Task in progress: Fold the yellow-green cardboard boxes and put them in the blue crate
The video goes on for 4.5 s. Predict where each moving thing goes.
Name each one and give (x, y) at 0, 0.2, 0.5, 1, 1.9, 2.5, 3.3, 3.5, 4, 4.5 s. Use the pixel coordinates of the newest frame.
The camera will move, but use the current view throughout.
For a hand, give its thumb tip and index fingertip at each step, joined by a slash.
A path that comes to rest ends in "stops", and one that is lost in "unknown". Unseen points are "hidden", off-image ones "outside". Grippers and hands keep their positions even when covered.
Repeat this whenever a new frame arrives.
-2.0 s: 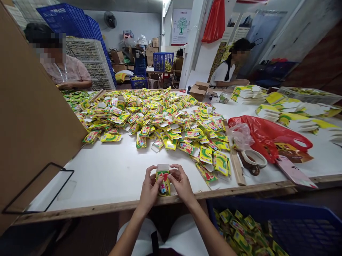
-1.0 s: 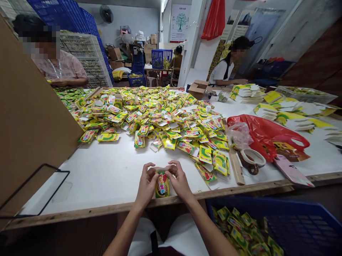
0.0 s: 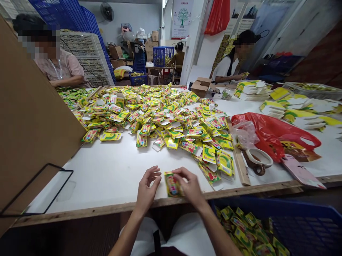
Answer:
yellow-green cardboard box: (173, 184) (222, 201) hidden hidden hidden hidden hidden hidden hidden hidden
yellow-green cardboard box: (172, 142) (172, 142) (171, 142) (164, 168) (166, 184) (165, 184) (165, 185) (165, 185) hidden hidden
left hand: (159, 175)/(159, 169) (160, 174)/(160, 172) (161, 176)/(162, 174) (158, 170)/(153, 163) (162, 176)/(160, 171) (163, 170)/(163, 169) (163, 176)/(163, 173) (163, 176)/(163, 174) (168, 179)/(166, 171) (161, 176)/(154, 164)
right hand: (180, 174)/(177, 175) (208, 174)/(206, 175) (172, 159)/(169, 152) (166, 186)/(161, 180) (168, 169)/(166, 171) (166, 168)/(165, 170) (166, 172)/(167, 174) (165, 174)/(165, 174) (205, 167)/(201, 165) (174, 153)/(169, 151)

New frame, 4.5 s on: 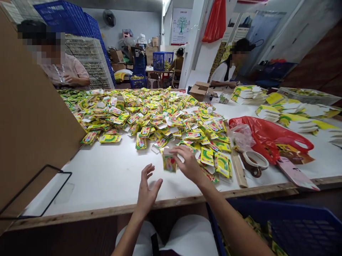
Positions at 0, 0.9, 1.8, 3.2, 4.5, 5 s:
yellow-green cardboard box: (170, 162) (166, 188) (166, 186) hidden hidden hidden
yellow-green cardboard box: (174, 139) (174, 139) (174, 139) (159, 176) (165, 187) (212, 194)
left hand: (160, 179)/(154, 166) (163, 178)/(164, 177) (163, 171)/(164, 173) (157, 176)/(152, 168) (164, 175)/(165, 175) (161, 177)/(160, 171)
right hand: (174, 156)/(168, 153) (169, 176)/(166, 177) (166, 169)/(165, 172) (163, 174)/(161, 172) (168, 173)/(167, 175) (209, 178)/(207, 180)

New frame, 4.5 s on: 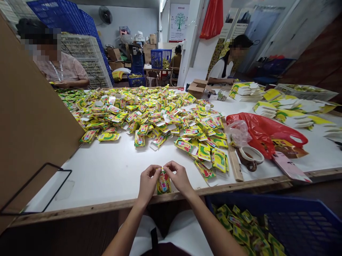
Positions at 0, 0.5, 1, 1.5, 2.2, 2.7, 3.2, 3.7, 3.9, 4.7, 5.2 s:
yellow-green cardboard box: (163, 182) (208, 186) hidden hidden hidden hidden hidden hidden hidden hidden hidden
yellow-green cardboard box: (183, 145) (183, 145) (183, 144) (163, 180) (161, 184) (160, 182) (221, 187) hidden hidden hidden hidden
yellow-green cardboard box: (204, 152) (204, 152) (204, 152) (204, 152) (204, 152) (204, 152) (204, 152) (195, 154) (177, 162) (161, 182) (161, 181)
left hand: (161, 170)/(163, 170) (159, 172)/(158, 167) (160, 174)/(161, 171) (161, 174)/(157, 164) (159, 175)/(160, 172) (158, 172)/(159, 171) (156, 175)/(156, 171) (158, 178)/(160, 176) (160, 180)/(157, 169) (157, 173)/(158, 168) (158, 170)/(159, 169)
right hand: (165, 168)/(164, 170) (205, 172)/(203, 174) (189, 152)/(188, 143) (171, 170)/(167, 164) (163, 173)/(162, 171) (162, 169)/(160, 172) (212, 170)/(211, 171) (196, 154)/(194, 152) (182, 160)/(179, 160) (165, 170)/(162, 168) (163, 168)/(161, 169)

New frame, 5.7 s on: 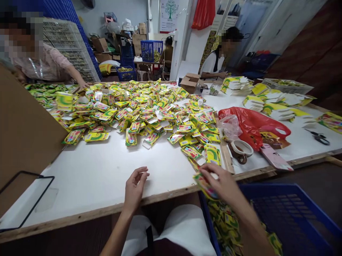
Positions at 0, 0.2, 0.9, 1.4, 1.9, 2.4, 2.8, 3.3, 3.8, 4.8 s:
yellow-green cardboard box: (191, 152) (191, 152) (156, 179) (153, 184) (152, 183) (152, 183) (162, 181) hidden hidden hidden
yellow-green cardboard box: (198, 168) (198, 168) (198, 168) (198, 168) (198, 168) (198, 168) (198, 168) (188, 167) (161, 187) (155, 183)
left hand: (148, 174)/(148, 168) (152, 175)/(153, 172) (153, 178)/(150, 167) (150, 177)/(150, 169) (150, 172)/(151, 171) (149, 171)/(150, 171) (149, 177)/(149, 169) (151, 176)/(152, 172) (160, 185)/(162, 170) (151, 175)/(153, 171)
right hand: (198, 170)/(196, 171) (201, 163)/(202, 165) (165, 174)/(164, 169) (159, 168)/(157, 166) (155, 169)/(153, 170) (156, 168)/(154, 171) (171, 172)/(167, 172) (190, 174)/(191, 164) (172, 175)/(170, 169) (158, 172)/(156, 172)

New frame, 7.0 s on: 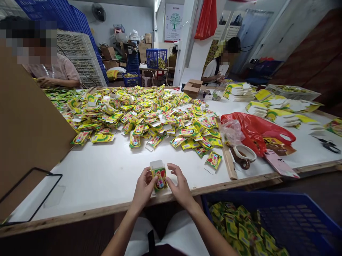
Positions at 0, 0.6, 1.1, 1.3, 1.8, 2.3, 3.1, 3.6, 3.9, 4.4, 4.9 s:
yellow-green cardboard box: (159, 177) (161, 182) (160, 183) (160, 182) (160, 182) (160, 182) (200, 188) hidden hidden hidden hidden
yellow-green cardboard box: (213, 162) (213, 162) (213, 162) (213, 162) (213, 162) (213, 162) (213, 162) (212, 159) (174, 179) (163, 183) (166, 182)
left hand: (159, 175)/(156, 168) (158, 175)/(159, 170) (157, 172)/(159, 171) (157, 172)/(158, 171) (157, 176)/(158, 173) (158, 173)/(159, 173) (159, 176)/(155, 166) (159, 177)/(158, 172) (166, 184)/(158, 170) (157, 187)/(155, 182) (157, 188)/(157, 182)
right hand: (168, 179)/(166, 168) (165, 169)/(163, 168) (162, 169)/(161, 171) (162, 168)/(161, 170) (161, 175)/(162, 173) (161, 172)/(161, 172) (196, 174)/(195, 176) (206, 159)/(205, 159) (177, 163)/(178, 167) (173, 182)/(174, 182) (174, 185)/(174, 184)

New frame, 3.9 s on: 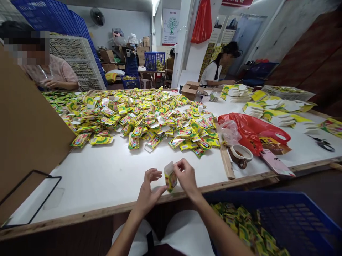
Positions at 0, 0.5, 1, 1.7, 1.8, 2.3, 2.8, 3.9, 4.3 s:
yellow-green cardboard box: (171, 178) (163, 179) (162, 180) (125, 172) (126, 174) (162, 179) stops
small green packet: (199, 152) (199, 152) (199, 152) (199, 152) (199, 152) (189, 151) (162, 170) (161, 175) hidden
left hand: (164, 184)/(157, 171) (156, 187)/(154, 182) (156, 188)/(156, 182) (122, 172)/(112, 162) (124, 174)/(113, 164) (157, 180)/(155, 167) (161, 181)/(159, 167) (160, 182)/(161, 172) (162, 180)/(164, 176)
right hand: (176, 163)/(177, 167) (171, 182)/(172, 182) (172, 185)/(172, 183) (177, 172)/(175, 171) (184, 166)/(182, 163) (189, 153)/(190, 146) (167, 170)/(162, 167) (164, 169)/(161, 170) (169, 173)/(166, 173)

